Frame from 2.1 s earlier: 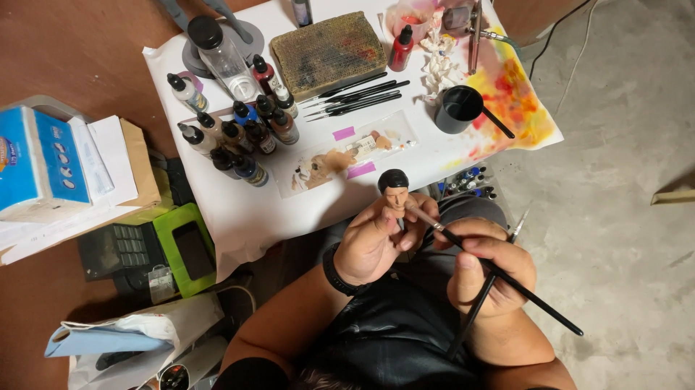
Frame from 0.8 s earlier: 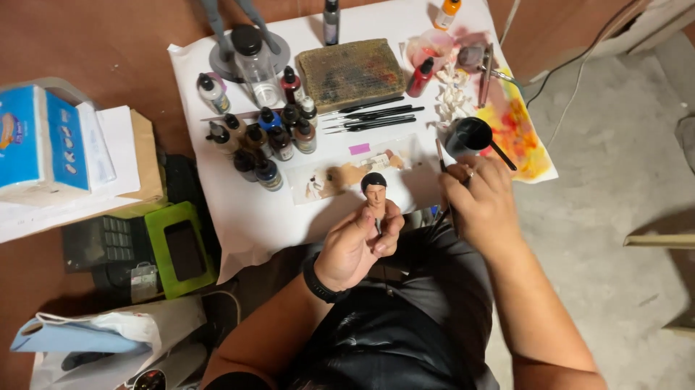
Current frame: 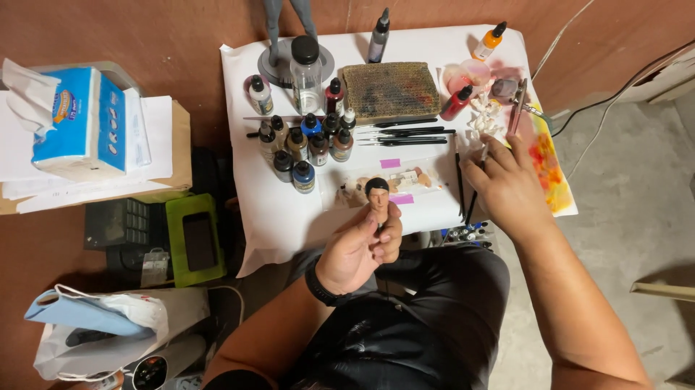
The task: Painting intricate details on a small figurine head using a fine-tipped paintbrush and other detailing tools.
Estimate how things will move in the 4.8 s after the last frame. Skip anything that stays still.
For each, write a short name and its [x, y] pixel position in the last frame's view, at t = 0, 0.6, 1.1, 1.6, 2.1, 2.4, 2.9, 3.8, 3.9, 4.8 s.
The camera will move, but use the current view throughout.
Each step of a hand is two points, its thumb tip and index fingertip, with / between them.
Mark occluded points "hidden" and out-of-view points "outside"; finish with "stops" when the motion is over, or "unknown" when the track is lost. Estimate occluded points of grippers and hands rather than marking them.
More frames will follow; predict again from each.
figurine head on a thin rod: [377, 195] [330, 208] [312, 197] [437, 39] outside outside outside [412, 9] [411, 15] [417, 28]
black fine-tipped paintbrush: [476, 193] [507, 219] [486, 193] [413, 182] [397, 96] [397, 85] [391, 90] [453, 93] [451, 94] [458, 227]
red paint dropper bottle: [455, 104] [455, 104] [455, 104] [455, 104] [455, 104] [455, 104] [455, 104] hidden hidden [417, 194]
black paint bottle cap: [466, 92] [466, 92] [466, 92] [466, 92] [466, 92] [466, 92] [466, 92] hidden hidden [441, 189]
left hand: [375, 215]/[396, 211] [331, 226]/[345, 227] [318, 214]/[331, 220] [429, 68]/[453, 59] [411, 1]/outside [398, 6]/outside [400, 20]/[407, 9] [411, 38]/[407, 21] [412, 39]/[406, 18] [434, 209]/[427, 174]
right hand: [479, 166]/[467, 164] [482, 189]/[476, 184] [466, 159]/[466, 146] [399, 154]/[396, 150] [391, 78]/[390, 81] [384, 75]/[386, 77] [385, 81]/[384, 82] [457, 96]/[456, 80] [455, 97]/[455, 81] [434, 196]/[441, 179]

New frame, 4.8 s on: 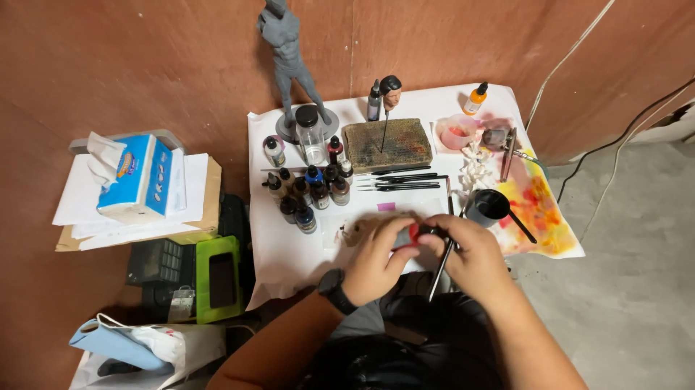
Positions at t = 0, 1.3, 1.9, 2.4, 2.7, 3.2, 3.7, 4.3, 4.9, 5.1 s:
black fine-tipped paintbrush: [442, 265] [410, 283] [423, 298] [428, 304] [424, 303] [439, 267] [425, 272] [424, 249] [429, 258] [425, 254]
red paint dropper bottle: [408, 235] [374, 285] [386, 304] [384, 290] [380, 291] [347, 253] [354, 255] [327, 246] [318, 245] [319, 246]
black paint bottle cap: [428, 231] [397, 279] [404, 282] [409, 286] [406, 286] [431, 243] [412, 254] [416, 231] [417, 240] [411, 239]
left hand: [422, 249]/[414, 217] [375, 287]/[381, 277] [392, 295]/[400, 300] [391, 295]/[395, 277] [386, 294]/[391, 280] [355, 262]/[351, 238] [361, 261]/[355, 238] [337, 251]/[324, 233] [321, 250]/[312, 231] [321, 251]/[314, 233]
right hand: [418, 237]/[425, 221] [395, 287]/[392, 265] [409, 300]/[396, 289] [404, 291]/[404, 273] [399, 289]/[395, 274] [424, 249]/[428, 234] [406, 258]/[410, 243] [407, 235]/[415, 223] [407, 243]/[417, 232] [404, 243]/[416, 233]

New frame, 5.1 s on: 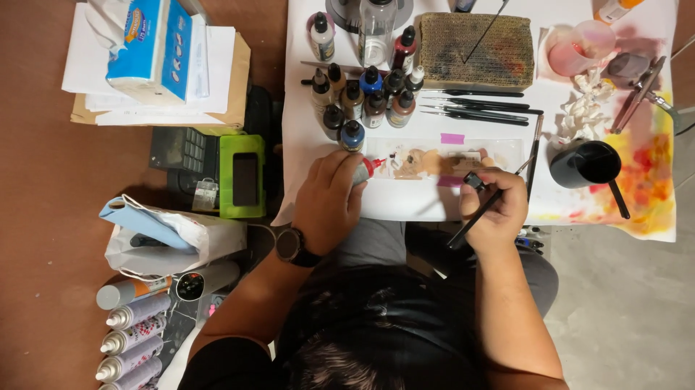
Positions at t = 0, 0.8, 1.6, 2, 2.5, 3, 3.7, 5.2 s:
black fine-tipped paintbrush: [489, 204] [478, 204] [481, 202] [481, 202] [467, 205] [437, 215] [487, 280] [574, 110]
red paint dropper bottle: [362, 170] [365, 170] [369, 170] [369, 169] [361, 174] [381, 197] [416, 240] [558, 91]
black paint bottle cap: [474, 181] [464, 181] [464, 181] [464, 181] [452, 180] [416, 195] [451, 242] hidden
left hand: [365, 178]/[360, 155] [365, 177]/[360, 155] [361, 179]/[364, 157] [360, 180]/[364, 157] [368, 182]/[359, 156] [388, 209]/[386, 179] [426, 253]/[437, 233] [459, 271]/[468, 254]
right hand: [465, 186]/[484, 176] [457, 184]/[473, 178] [457, 184]/[473, 177] [458, 185]/[474, 177] [444, 187]/[459, 177] [412, 202]/[414, 189] [453, 259]/[457, 239] [584, 106]/[582, 86]

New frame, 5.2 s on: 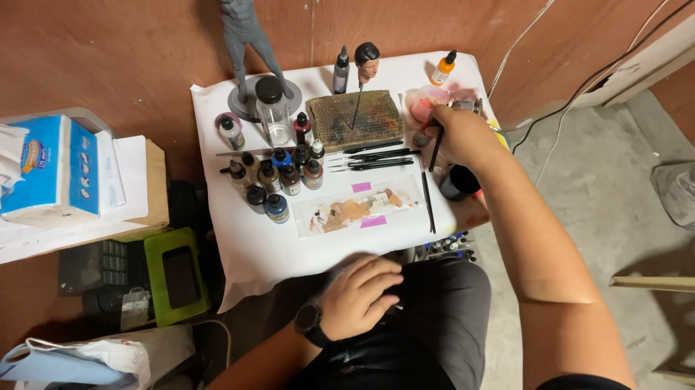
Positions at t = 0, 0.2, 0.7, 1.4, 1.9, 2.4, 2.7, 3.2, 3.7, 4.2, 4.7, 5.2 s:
black fine-tipped paintbrush: [437, 146] [468, 149] [550, 155] [572, 272] [574, 241] [528, 97] [511, 86] [506, 88] [525, 84] [548, 104] [577, 181] [422, 213]
translucent pink plastic cup: [427, 105] [427, 105] [427, 105] [437, 97] [436, 94] [447, 84] [455, 83] [459, 87] [451, 83] [427, 97] [427, 101] [426, 104]
left hand: [397, 295]/[400, 278] [362, 302]/[366, 289] [440, 220]/[437, 203] [439, 96]/[451, 83] [438, 101]/[455, 75] [436, 99]/[464, 63] [442, 97]/[474, 59] [446, 98]/[481, 60] [440, 98]/[471, 56] [428, 108]/[438, 68] [433, 107]/[448, 72] [332, 267]/[341, 260]
right hand: [441, 143]/[436, 129] [473, 100]/[457, 96] [527, 142]/[538, 138] [562, 258]/[565, 256] [562, 230]/[565, 228] [525, 95]/[525, 93] [507, 81]/[508, 82] [500, 81]/[500, 82] [515, 82]/[514, 83] [558, 97]/[553, 103] [595, 178]/[584, 181] [421, 212]/[422, 207]

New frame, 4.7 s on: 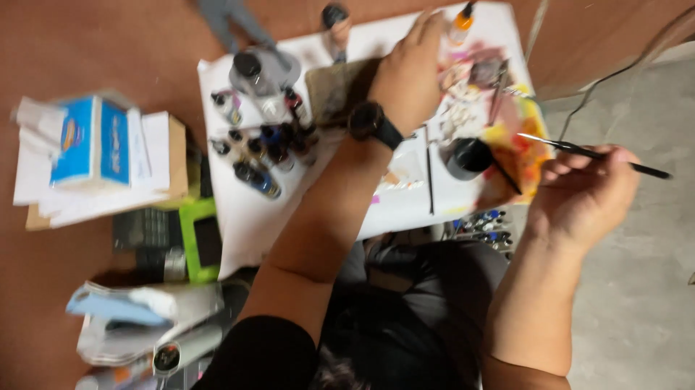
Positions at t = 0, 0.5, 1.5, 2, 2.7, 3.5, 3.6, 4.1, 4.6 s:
black fine-tipped paintbrush: [593, 155] [408, 189] [550, 152] [535, 125] [525, 126] [547, 121] [568, 119] [587, 121] [535, 31]
left hand: [424, 68]/[440, 24] [303, 241]/[313, 235] [409, 160]/[415, 158] [448, 126]/[460, 123] [451, 132]/[456, 128] [451, 128]/[452, 124] [448, 127]/[449, 126] [411, 198]/[415, 191] [302, 258]/[297, 256]
right hand: [616, 152]/[603, 155] [407, 188]/[410, 182] [553, 149]/[555, 149] [529, 122]/[526, 121] [517, 127]/[515, 125] [542, 117]/[544, 116] [565, 112]/[567, 112] [587, 116]/[576, 117] [532, 28]/[534, 29]

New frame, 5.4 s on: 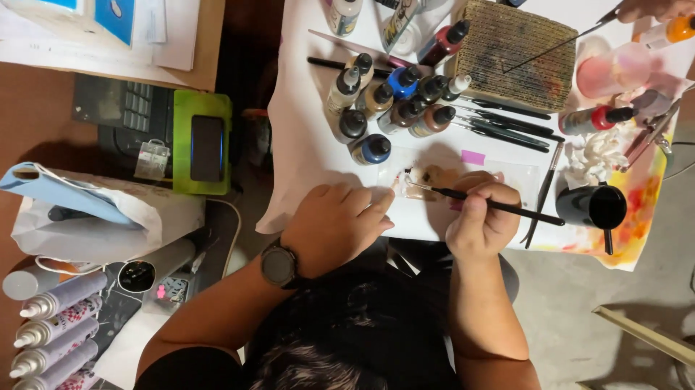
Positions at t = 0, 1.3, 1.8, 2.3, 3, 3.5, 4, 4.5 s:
black fine-tipped paintbrush: [489, 204] outside outside outside [511, 223] [470, 205] stops
right hand: [479, 193]/[473, 198] outside [685, 69]/[690, 58] [686, 70]/[680, 64] [496, 213]/[495, 212] [457, 194]/[455, 201] [455, 194]/[453, 200] [451, 196]/[450, 201]

